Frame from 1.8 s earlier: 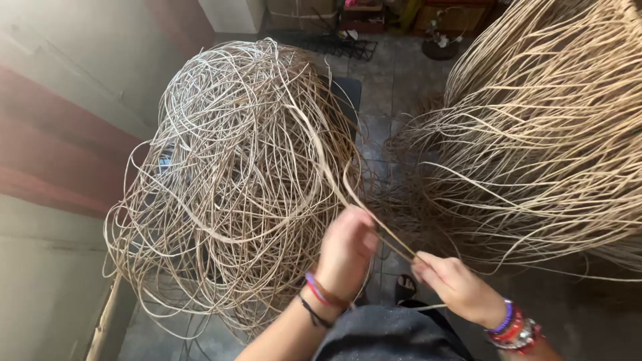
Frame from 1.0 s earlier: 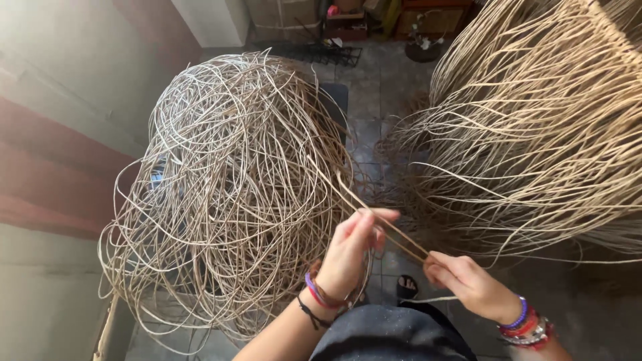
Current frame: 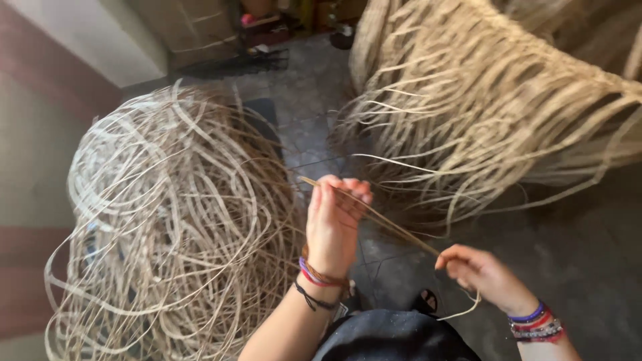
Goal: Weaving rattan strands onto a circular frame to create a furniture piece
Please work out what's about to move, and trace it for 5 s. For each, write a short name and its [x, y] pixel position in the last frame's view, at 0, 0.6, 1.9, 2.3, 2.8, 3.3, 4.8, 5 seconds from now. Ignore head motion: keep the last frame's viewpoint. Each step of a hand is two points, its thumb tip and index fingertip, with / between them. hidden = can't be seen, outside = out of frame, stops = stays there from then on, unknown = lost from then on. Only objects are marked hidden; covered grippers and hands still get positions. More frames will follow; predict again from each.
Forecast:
thin tan rattan strand: [401, 232] [519, 250] [640, 248] [638, 248] outside [633, 208] outside outside
left hand: [325, 186]/[337, 186] [465, 192]/[477, 161] [627, 267]/[631, 193] [551, 243]/[541, 242] [632, 251]/[627, 248] [597, 187]/[603, 186] outside outside
right hand: [446, 265]/[439, 269] [550, 264]/[537, 264] outside outside outside outside outside outside

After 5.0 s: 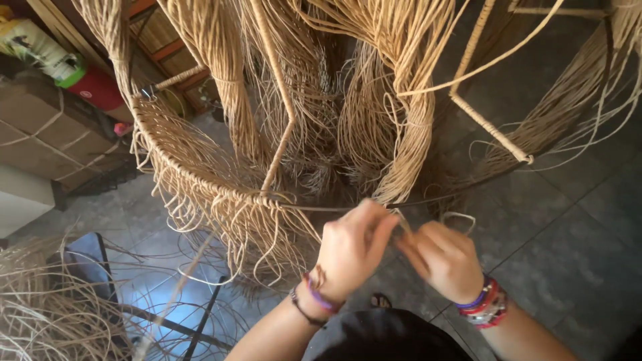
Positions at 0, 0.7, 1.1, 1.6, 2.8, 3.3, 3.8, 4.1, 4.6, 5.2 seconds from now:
thin tan rattan strand: [401, 221] [393, 221] [390, 218] [397, 217] [394, 234] [386, 235] [369, 234] [362, 237] [344, 281] [345, 221]
left hand: [394, 220]/[387, 221] [371, 195]/[377, 184] [400, 250]/[387, 198] [400, 212]/[373, 195] [310, 225]/[324, 211] [242, 232]/[247, 219] [266, 233]/[265, 212] [211, 320]/[262, 233] [368, 269]/[378, 241] [263, 158]/[288, 194]
right hand: [400, 241]/[417, 241] [415, 231]/[397, 225] [409, 233]/[395, 220] [414, 231]/[404, 222] [400, 246]/[390, 248] [392, 251]/[379, 257] [371, 252]/[360, 264] [371, 253]/[357, 263] [379, 245]/[366, 244] [366, 243]/[355, 238]

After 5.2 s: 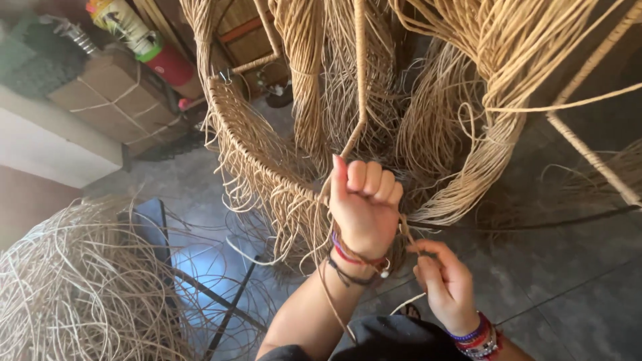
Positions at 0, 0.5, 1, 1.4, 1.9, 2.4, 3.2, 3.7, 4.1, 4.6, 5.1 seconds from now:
thin tan rattan strand: [406, 233] [404, 231] [381, 229] [323, 215] [331, 214] hidden hidden hidden hidden hidden hidden
thin tan rattan strand: hidden hidden hidden hidden hidden hidden hidden outside [99, 329] outside [138, 338]
left hand: [336, 159]/[355, 197] [338, 183]/[362, 219] [349, 243]/[355, 282] [324, 244]/[329, 262] [331, 267]/[357, 254] [176, 345]/[192, 332] outside outside/[72, 342] [144, 341]/[151, 356] outside [89, 356]/[121, 320]
right hand: [423, 258]/[410, 250] [420, 270]/[406, 267] [424, 239]/[418, 209] [411, 223]/[420, 222] [402, 235]/[396, 210] outside/[198, 360] [125, 330]/[116, 332] outside [108, 350]/[108, 326] [158, 360]/outside [163, 345]/[177, 356]

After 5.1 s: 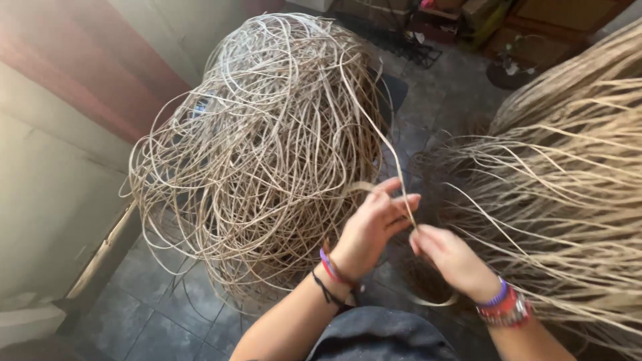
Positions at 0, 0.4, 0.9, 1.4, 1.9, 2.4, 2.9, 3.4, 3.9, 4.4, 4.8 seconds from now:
thin tan rattan strand: [409, 213] [469, 234] [529, 326] outside outside outside [587, 352] [566, 356] outside outside outside
left hand: [384, 194]/[400, 182] [461, 281]/[461, 301] outside [558, 312]/[560, 333] outside [611, 309]/[632, 328] [611, 313]/[618, 340] [601, 296]/[617, 314] [596, 310]/[618, 330] outside [514, 264]/[498, 254]
right hand: [415, 235]/[419, 255] [481, 273]/[471, 239] outside outside outside outside outside outside outside outside outside

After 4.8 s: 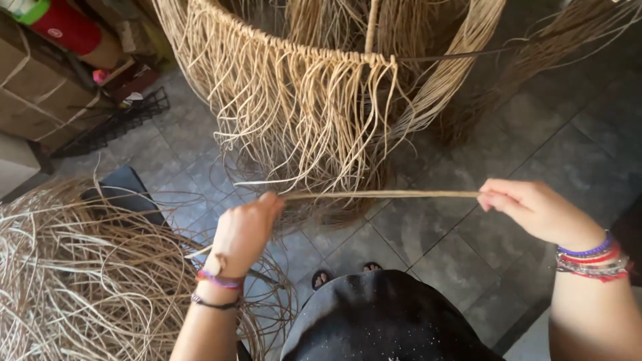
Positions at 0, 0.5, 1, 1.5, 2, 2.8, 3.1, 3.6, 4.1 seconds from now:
thin tan rattan strand: [381, 195] [409, 211] [406, 216] [474, 172] [454, 151] [483, 118] outside [483, 79] [510, 63]
left hand: [281, 206]/[270, 213] [378, 228]/[371, 227] [395, 229]/[390, 224] [444, 211]/[434, 177] [392, 163]/[391, 167] [414, 181]/[403, 146] [492, 138]/[495, 123] [480, 110]/[470, 128] [510, 49]/[497, 45]
right hand: [488, 198]/[489, 215] [447, 207]/[453, 222] [421, 220]/[407, 211] [429, 206]/[439, 209] [529, 143]/[534, 153] [534, 97]/[520, 93] [521, 15]/outside [513, 95]/[496, 84] [510, 79]/[511, 60]

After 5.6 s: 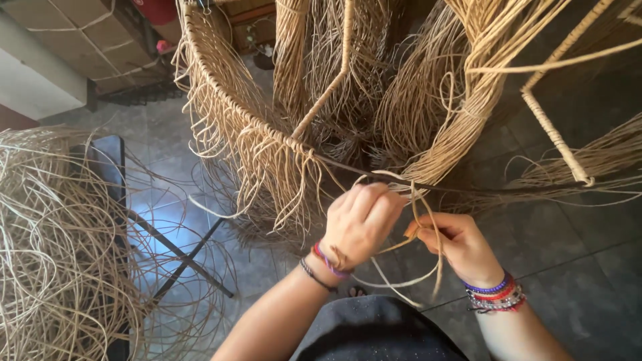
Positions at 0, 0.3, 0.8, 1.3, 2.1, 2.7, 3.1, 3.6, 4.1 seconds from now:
thin tan rattan strand: [415, 213] [414, 217] [414, 212] [417, 213] [410, 213] [394, 214] [374, 205] [358, 197] [355, 198]
left hand: [402, 203]/[399, 197] [403, 212]/[403, 193] [414, 200]/[422, 179] [426, 238]/[409, 188] [381, 243]/[388, 203] [333, 206]/[318, 214] [354, 221]/[365, 203] [315, 198]/[342, 192] [318, 125]/[323, 172]
right hand: [418, 232]/[410, 229] [419, 232]/[412, 229] [413, 229]/[405, 226] [415, 227]/[413, 228] [407, 226]/[402, 232] [390, 224]/[382, 233] [369, 217]/[360, 226] [368, 216]/[354, 208] [367, 210]/[369, 206]

